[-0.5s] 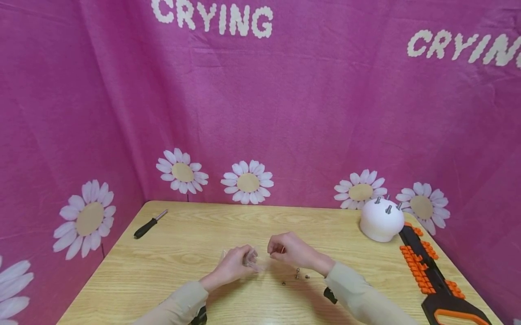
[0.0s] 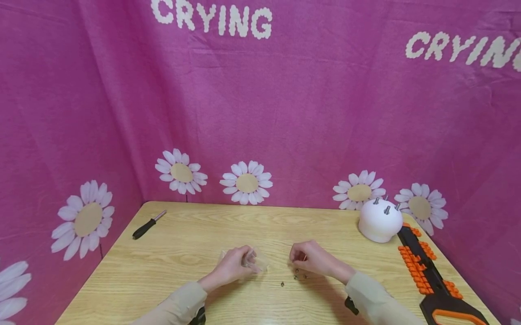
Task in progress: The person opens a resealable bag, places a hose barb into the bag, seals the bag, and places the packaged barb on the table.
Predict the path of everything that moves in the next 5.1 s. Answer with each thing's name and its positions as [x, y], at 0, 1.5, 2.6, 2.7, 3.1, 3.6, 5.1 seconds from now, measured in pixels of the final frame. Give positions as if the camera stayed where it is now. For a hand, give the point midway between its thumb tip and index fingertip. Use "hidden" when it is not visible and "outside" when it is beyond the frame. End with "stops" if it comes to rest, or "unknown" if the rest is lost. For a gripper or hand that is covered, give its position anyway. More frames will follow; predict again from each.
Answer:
small metal hose barb: [306, 276] [306, 276] [306, 276] [306, 276] [306, 276] [305, 276] [290, 264]
right hand: [294, 258] [295, 259] [269, 253] [272, 253] [292, 258] [306, 266] [295, 258]

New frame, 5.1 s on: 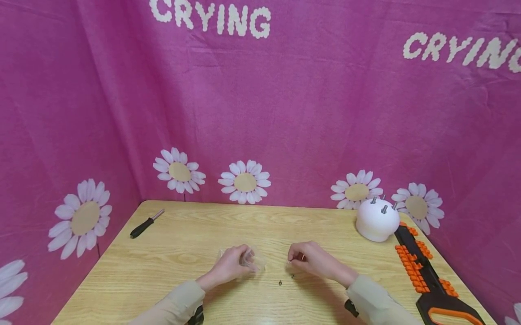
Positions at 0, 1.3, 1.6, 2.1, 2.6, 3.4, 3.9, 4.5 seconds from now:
right hand: [292, 257] [282, 255] [294, 264] [295, 269] [295, 270] [293, 271] [293, 269] [293, 263]

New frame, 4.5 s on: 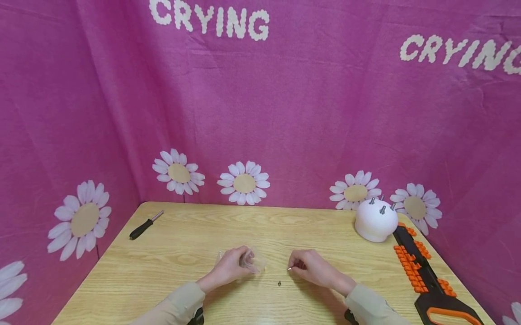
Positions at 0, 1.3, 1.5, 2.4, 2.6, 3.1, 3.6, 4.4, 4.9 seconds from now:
small metal hose barb: [279, 283] [279, 283] [279, 283] [279, 283] [279, 284] [279, 283] [278, 282] [276, 271] [270, 262]
right hand: [292, 264] [265, 251] [266, 252] [284, 275] [284, 277] [281, 279] [281, 277] [281, 266] [274, 257]

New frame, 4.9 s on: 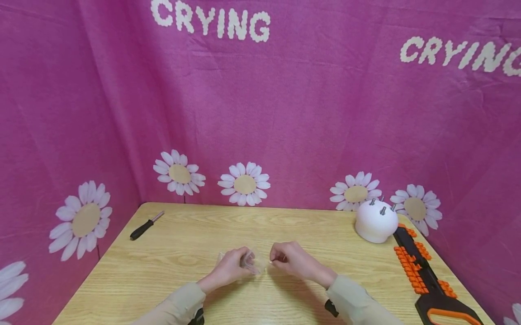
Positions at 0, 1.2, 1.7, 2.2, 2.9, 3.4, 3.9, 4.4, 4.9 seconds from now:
left hand: [258, 263] [258, 263] [258, 262] [258, 261] [258, 260] [258, 260] [253, 242] [251, 236] [252, 231]
right hand: [275, 257] [270, 255] [272, 261] [269, 263] [265, 265] [265, 261] [268, 258] [272, 252] [278, 241]

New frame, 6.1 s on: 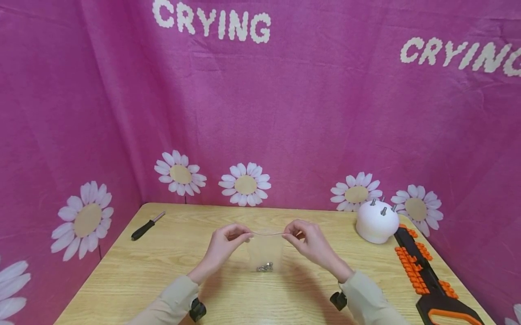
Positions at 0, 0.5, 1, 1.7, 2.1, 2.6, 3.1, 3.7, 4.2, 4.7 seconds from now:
right hand: [286, 233] [282, 233] [279, 232] [274, 230] [270, 231] [267, 233] [266, 233] [264, 232] [270, 234] [277, 233]

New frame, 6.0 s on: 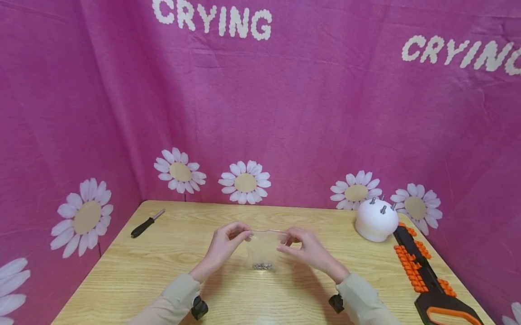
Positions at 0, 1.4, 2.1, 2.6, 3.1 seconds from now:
clear resealable plastic bag: [264, 251] [258, 266] [252, 258] [249, 252] [251, 252]
left hand: [255, 229] [251, 240] [245, 228] stops
right hand: [281, 242] [281, 246] [271, 232] stops

